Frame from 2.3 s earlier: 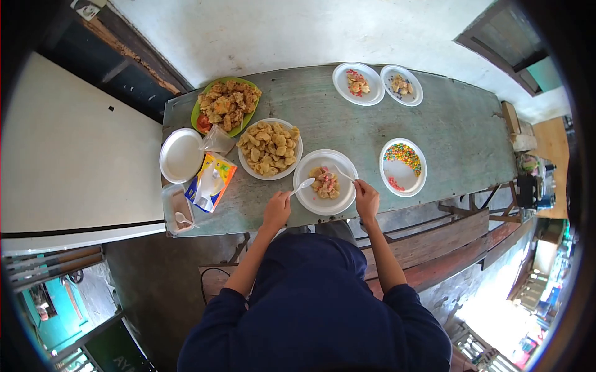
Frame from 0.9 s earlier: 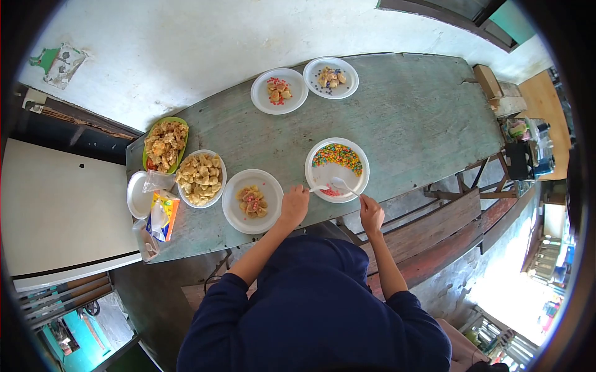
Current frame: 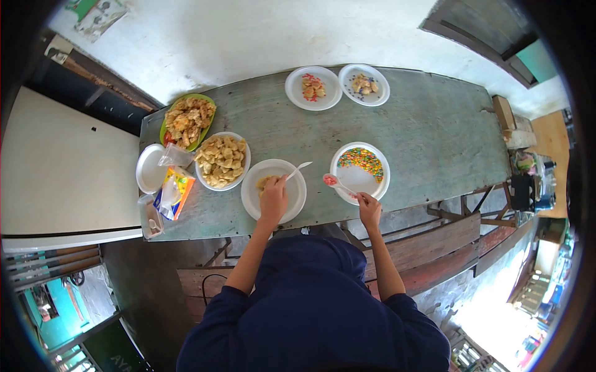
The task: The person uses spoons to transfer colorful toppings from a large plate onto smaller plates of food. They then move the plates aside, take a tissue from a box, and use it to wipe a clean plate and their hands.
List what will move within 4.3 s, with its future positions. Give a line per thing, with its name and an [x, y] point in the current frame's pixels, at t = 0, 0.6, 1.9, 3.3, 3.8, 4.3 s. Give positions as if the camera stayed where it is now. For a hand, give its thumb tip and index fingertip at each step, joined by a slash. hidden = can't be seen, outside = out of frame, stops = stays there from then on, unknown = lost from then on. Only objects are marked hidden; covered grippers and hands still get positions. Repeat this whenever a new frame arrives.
white plastic spoon: [297, 169] [250, 198] [247, 192] [336, 184] [313, 175] [249, 193]
white plastic spoon: [341, 186] [283, 185] [281, 186] [353, 190] [345, 189] [288, 194]
left hand: [284, 188]/[287, 176] [240, 211]/[243, 204] [236, 207]/[239, 199] [322, 196]/[325, 187] [299, 191]/[300, 182] [239, 207]/[240, 202]
right hand: [359, 194]/[359, 194] [298, 189]/[300, 188] [302, 189]/[304, 186] [366, 202]/[367, 201] [360, 199]/[360, 199] [307, 202]/[309, 199]

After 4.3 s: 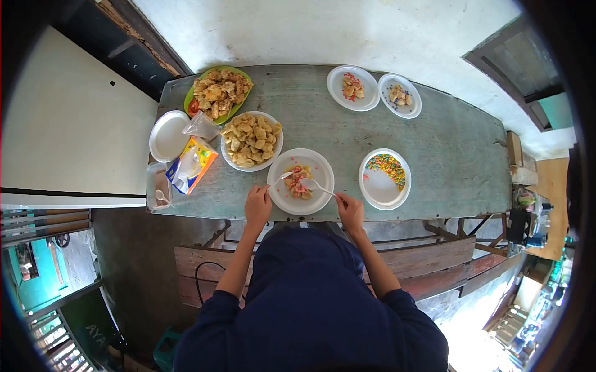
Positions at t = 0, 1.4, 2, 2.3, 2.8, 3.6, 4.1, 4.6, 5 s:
white plastic spoon: [280, 179] [339, 183] [336, 190] [321, 190] [275, 176] [289, 184] [348, 200] [366, 189] [366, 189]
white plastic spoon: [319, 187] [381, 193] [374, 196] [371, 196] [327, 183] [375, 185] [382, 178] stops
left hand: [268, 191]/[269, 186] [326, 190]/[330, 184] [320, 198]/[324, 192] [306, 198]/[310, 191] [260, 189]/[263, 182] [272, 193]/[275, 187] [329, 206]/[339, 198] [347, 193]/[352, 177] [267, 189]/[260, 176]
right hand: [337, 198]/[339, 195] [392, 205]/[392, 205] [385, 209]/[386, 208] [383, 207]/[382, 206] [340, 193]/[342, 191] [381, 200]/[381, 198] [392, 212]/[398, 209] [392, 198]/[399, 190] [333, 182]/[337, 167]

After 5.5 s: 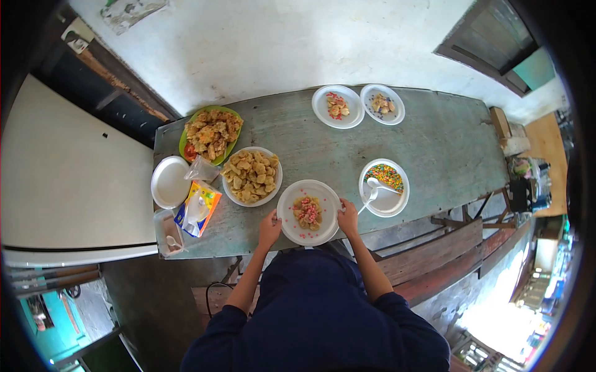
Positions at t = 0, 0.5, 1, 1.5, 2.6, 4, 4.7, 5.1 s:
white plate of fried food with pink sprinkles: [308, 213] [347, 178] [418, 144] [420, 120] [417, 105] stops
left hand: [280, 219]/[276, 209] [318, 176]/[315, 168] [400, 139]/[396, 134] [410, 128]/[406, 127] [433, 166]/[431, 152] [278, 245]/[278, 243] [187, 222]/[184, 218] [177, 220]/[176, 218]
right hand: [340, 211]/[340, 199] [378, 184]/[382, 172] [434, 155]/[436, 147] [437, 131]/[438, 125] [402, 147]/[387, 144] [321, 237]/[311, 233] [212, 225]/[209, 219] [214, 242]/[213, 236]

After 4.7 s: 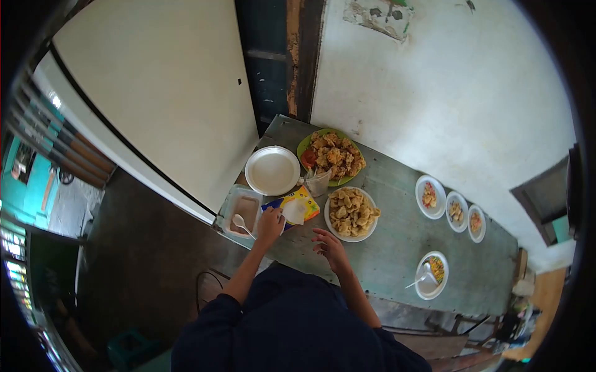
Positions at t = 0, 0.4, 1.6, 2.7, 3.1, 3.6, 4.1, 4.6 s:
white tissue: [293, 212] [293, 212] [295, 188] [288, 185] [286, 212] [285, 240] [279, 219] [287, 170]
left hand: [283, 218]/[281, 212] [279, 212]/[279, 208] [292, 190]/[292, 187] [284, 176]/[289, 177] [279, 202]/[282, 204] [284, 232]/[283, 227] [275, 207]/[275, 203] [242, 172]/[240, 165]
right hand: [322, 237]/[316, 230] [307, 251]/[304, 245] [316, 241]/[315, 233] [327, 216]/[327, 209] [293, 223]/[296, 215] [283, 241]/[287, 232] [273, 215]/[277, 212] [287, 168]/[289, 165]

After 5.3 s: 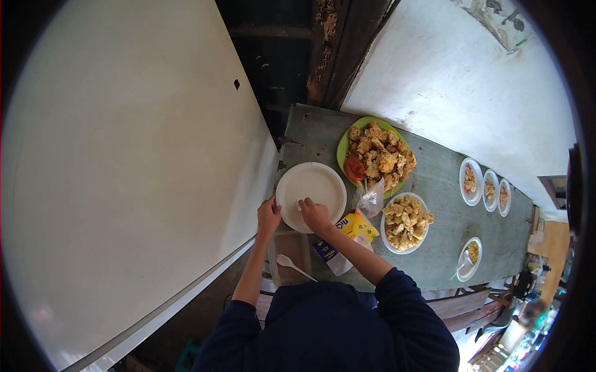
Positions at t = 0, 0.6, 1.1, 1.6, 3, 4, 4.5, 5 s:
white tissue: [301, 205] [317, 177] [300, 192] [289, 182] [308, 217] [316, 197] [313, 167] [286, 196]
right hand: [305, 208]/[304, 204] [319, 181]/[319, 175] [300, 196]/[299, 192] [293, 184]/[292, 179] [313, 215]/[308, 213] [321, 200]/[319, 198] [316, 171]/[316, 169] [291, 195]/[290, 193]

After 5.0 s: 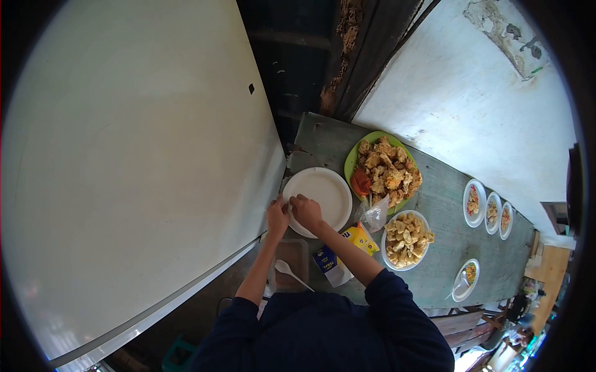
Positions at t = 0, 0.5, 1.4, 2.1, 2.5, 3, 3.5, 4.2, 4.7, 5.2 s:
white tissue: [291, 205] [312, 176] [296, 187] [293, 219] [324, 184] [329, 194] [331, 186] [328, 210] [324, 215] [300, 228]
left hand: [285, 205]/[281, 193] [285, 206]/[281, 193] [285, 204]/[282, 192] [285, 200]/[279, 193] [292, 197]/[284, 185] [296, 198]/[292, 183] [302, 197]/[301, 180] [302, 204]/[303, 189] [296, 208]/[295, 195] [304, 205]/[299, 194]
right hand: [296, 204]/[294, 201] [312, 176]/[312, 172] [299, 188]/[299, 184] [298, 221]/[296, 217] [327, 189]/[325, 186] [332, 199]/[329, 198] [334, 189]/[331, 188] [332, 214]/[330, 211] [324, 222]/[322, 217] [299, 230]/[301, 227]

